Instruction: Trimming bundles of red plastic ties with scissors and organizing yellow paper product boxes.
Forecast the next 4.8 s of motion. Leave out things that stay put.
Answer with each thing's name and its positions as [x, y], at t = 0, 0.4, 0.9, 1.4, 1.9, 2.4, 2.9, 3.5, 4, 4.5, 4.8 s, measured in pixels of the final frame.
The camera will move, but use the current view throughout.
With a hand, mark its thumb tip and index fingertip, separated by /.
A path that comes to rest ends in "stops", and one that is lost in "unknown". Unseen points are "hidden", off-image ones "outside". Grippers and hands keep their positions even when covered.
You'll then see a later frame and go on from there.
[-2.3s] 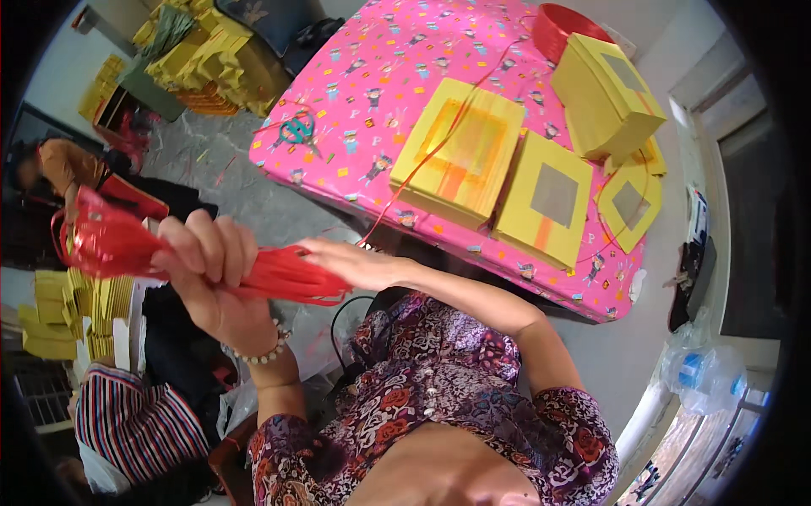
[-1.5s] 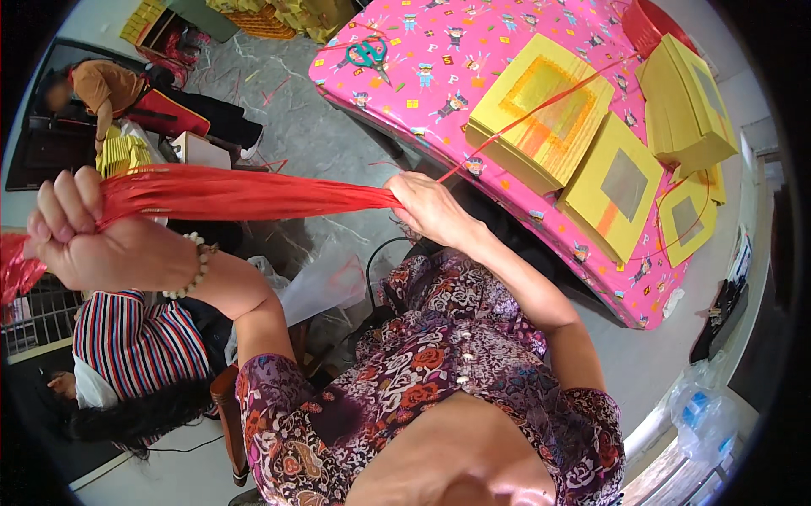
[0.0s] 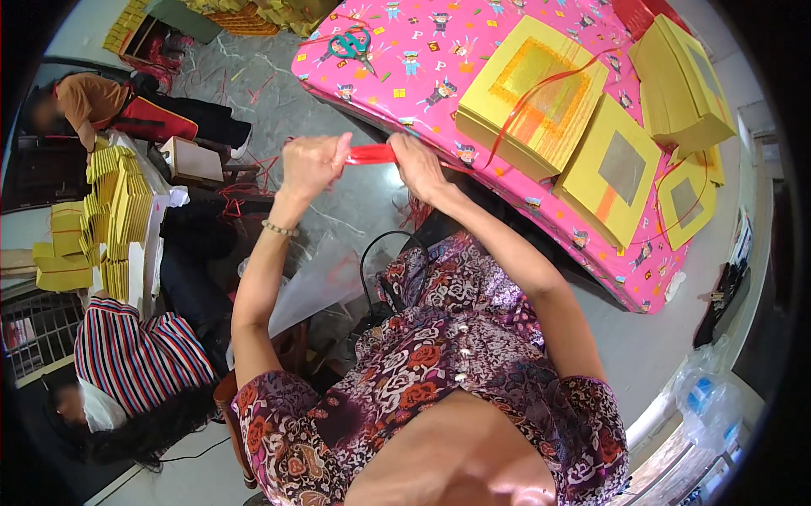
bundle of red plastic ties: [370, 154] [326, 153] [362, 172] [363, 159] [349, 151] [368, 190] [290, 152] [351, 217] [280, 197] [307, 198] [306, 198]
left hand: [349, 136]/[329, 154] [287, 119]/[272, 146] [355, 148]/[332, 162] [355, 135]/[332, 150] [332, 121]/[305, 137] [353, 165]/[336, 177] [260, 128]/[249, 145] [340, 239]/[335, 242] [258, 177]/[252, 189] [286, 182]/[279, 195] [282, 183]/[275, 196]
right hand: [399, 155]/[397, 148] [373, 191]/[377, 178] [390, 201]/[403, 149] [386, 190]/[395, 136] [350, 171]/[351, 143] [419, 204]/[415, 173] [464, 233]/[456, 221] [469, 236]/[459, 224] [476, 241]/[467, 230] [486, 243]/[476, 231] [483, 243]/[474, 231]

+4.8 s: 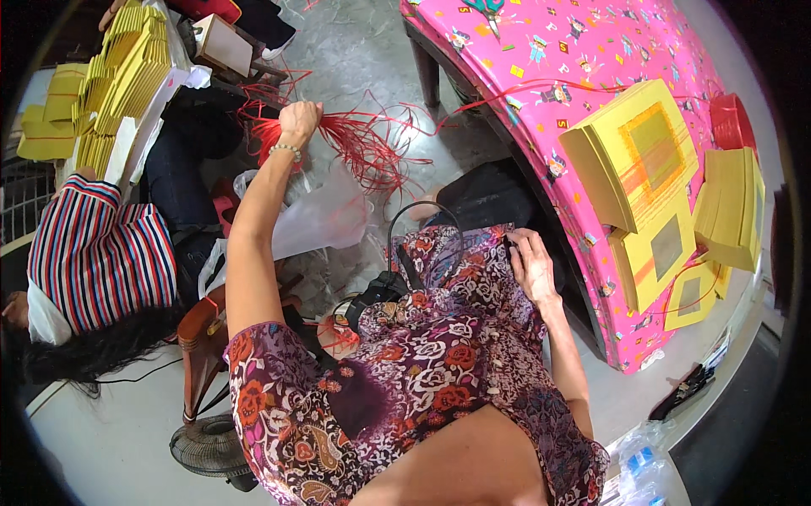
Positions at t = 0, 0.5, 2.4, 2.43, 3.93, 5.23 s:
bundle of red plastic ties: [340, 130] [337, 96] [417, 134] [420, 130] [396, 98] [445, 100]
left hand: [321, 105]/[306, 117] [312, 72]/[298, 90] [442, 96]/[436, 94] [444, 92]/[435, 99] [394, 106]/[386, 95] [426, 131]/[424, 140]
right hand: [518, 250]/[514, 236] [521, 257]/[519, 243] [440, 129]/[442, 125] [442, 127]/[445, 127] [429, 97]/[433, 86] [516, 81]/[521, 77]

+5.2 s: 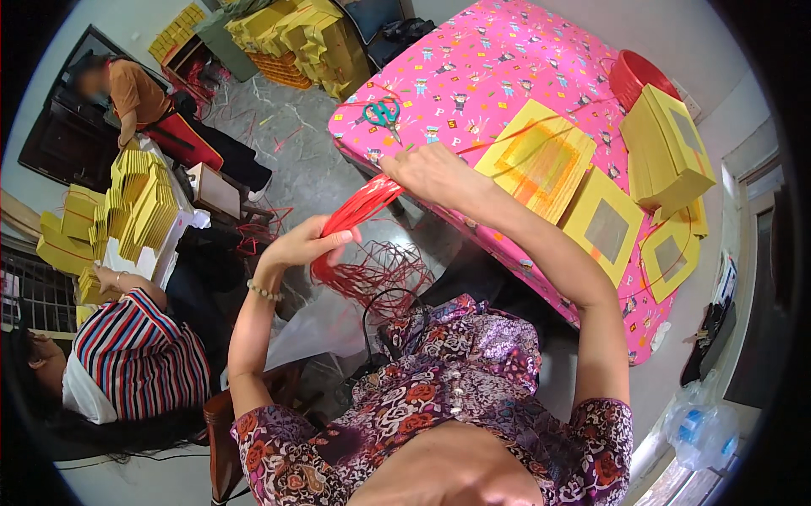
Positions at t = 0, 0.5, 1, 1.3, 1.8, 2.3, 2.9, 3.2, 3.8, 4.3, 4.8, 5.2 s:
bundle of red plastic ties: [357, 209] [345, 259] [367, 218] [385, 210] [303, 184] [306, 208] [359, 200] [322, 178] [349, 173] [316, 106] [308, 106] [351, 145]
left hand: [351, 235]/[356, 242] [393, 222]/[387, 232] [379, 159]/[392, 169] [391, 151]/[404, 148] [185, 82]/[213, 101] [291, 125]/[272, 106] [352, 175]/[339, 188] [211, 138]/[227, 151] [304, 124]/[304, 109] [265, 82]/[267, 97] [182, 165]/[198, 174] [308, 140]/[301, 118]
right hand: [402, 172]/[405, 168] [389, 208]/[393, 199] [411, 146]/[411, 142] [398, 161]/[395, 144] [331, 245]/[336, 235] [388, 226]/[394, 227] [367, 214]/[380, 208] [397, 209]/[406, 196] [370, 159]/[371, 151] [358, 119]/[358, 105] [419, 94]/[412, 84] [364, 122]/[369, 119]

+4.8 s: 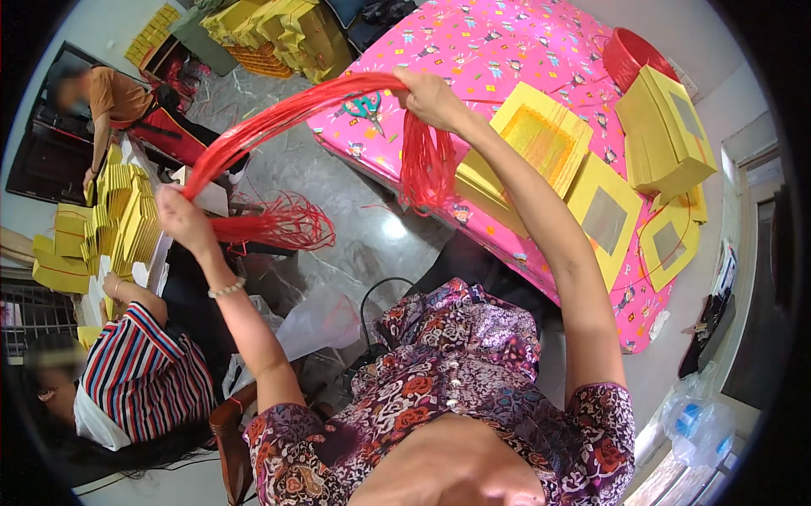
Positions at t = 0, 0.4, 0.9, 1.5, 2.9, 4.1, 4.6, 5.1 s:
bundle of red plastic ties: [285, 114] [331, 151] [349, 149] [362, 165] [377, 142] [225, 165] [309, 185] [314, 173]
left hand: [166, 187]/[184, 193] [287, 151]/[278, 127] [322, 193]/[325, 190] [384, 121]/[378, 104] [341, 50]/[357, 50] unknown
right hand: [399, 89]/[391, 79] [342, 127]/[347, 123] [404, 96]/[406, 92] [371, 106]/[372, 99] [398, 74]/[412, 54] [367, 186]/[369, 177] [345, 161]/[350, 154] [327, 163]/[333, 153]

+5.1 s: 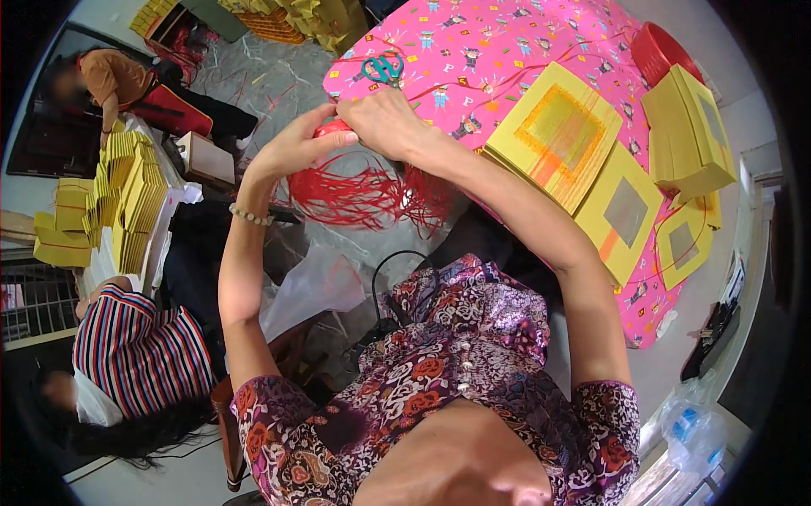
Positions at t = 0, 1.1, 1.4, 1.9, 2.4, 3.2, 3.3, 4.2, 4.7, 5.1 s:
bundle of red plastic ties: [332, 130] [349, 125] [340, 96] [339, 147] [365, 184] [334, 154] [340, 153] [311, 99] [199, 133] [314, 166]
left hand: [353, 138]/[345, 117] [343, 102]/[345, 104] [314, 128]/[319, 140] [304, 216]/[316, 207] [339, 95]/[370, 118] [342, 87]/[355, 101] [353, 90]/[365, 105] [243, 51]/[273, 55] unknown
right hand: [347, 122]/[354, 111] [344, 77]/[332, 68] [389, 64]/[362, 49] [401, 49]/[405, 47] [351, 172]/[348, 166] [417, 18]/outside [416, 2]/outside [328, 122]/[332, 87] [355, 188]/[356, 188] [344, 152]/[357, 148]

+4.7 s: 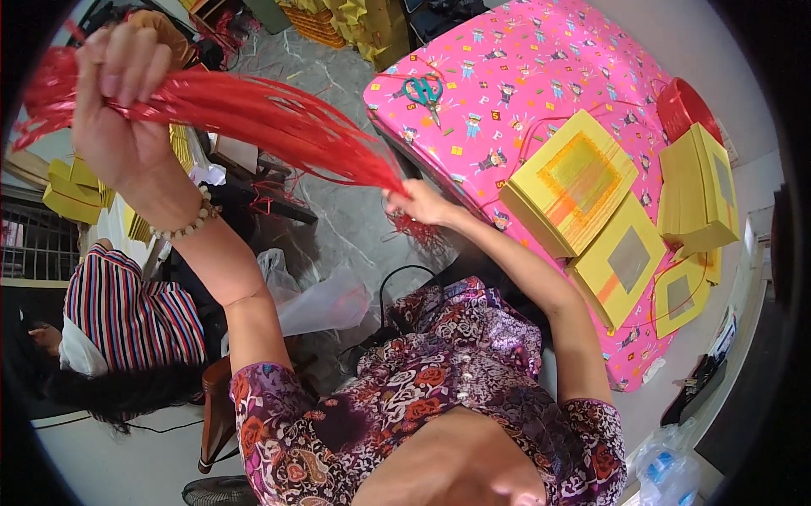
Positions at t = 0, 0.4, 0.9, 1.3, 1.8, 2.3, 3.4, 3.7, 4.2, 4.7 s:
bundle of red plastic ties: [260, 116] [351, 171] [364, 164] [359, 135] [342, 230] [394, 163] [403, 101] [423, 104] [404, 67] [369, 72]
left hand: [98, 47]/[103, 68] [337, 166]/[318, 93] [379, 182]/[370, 139] [317, 192]/[323, 193] [359, 129]/[393, 148] [444, 79]/[454, 86] [443, 38]/[441, 53] [469, 73]/[467, 65] outside/[370, 2] unknown
right hand: [385, 199]/[385, 198] [382, 163]/[394, 161] [373, 166]/[376, 154] [441, 104]/[432, 94] [349, 180]/[349, 174] [352, 249]/[356, 245] [520, 34]/[524, 17] [481, 2]/[463, 6] [413, 33]/[404, 38] [377, 151]/[379, 166]

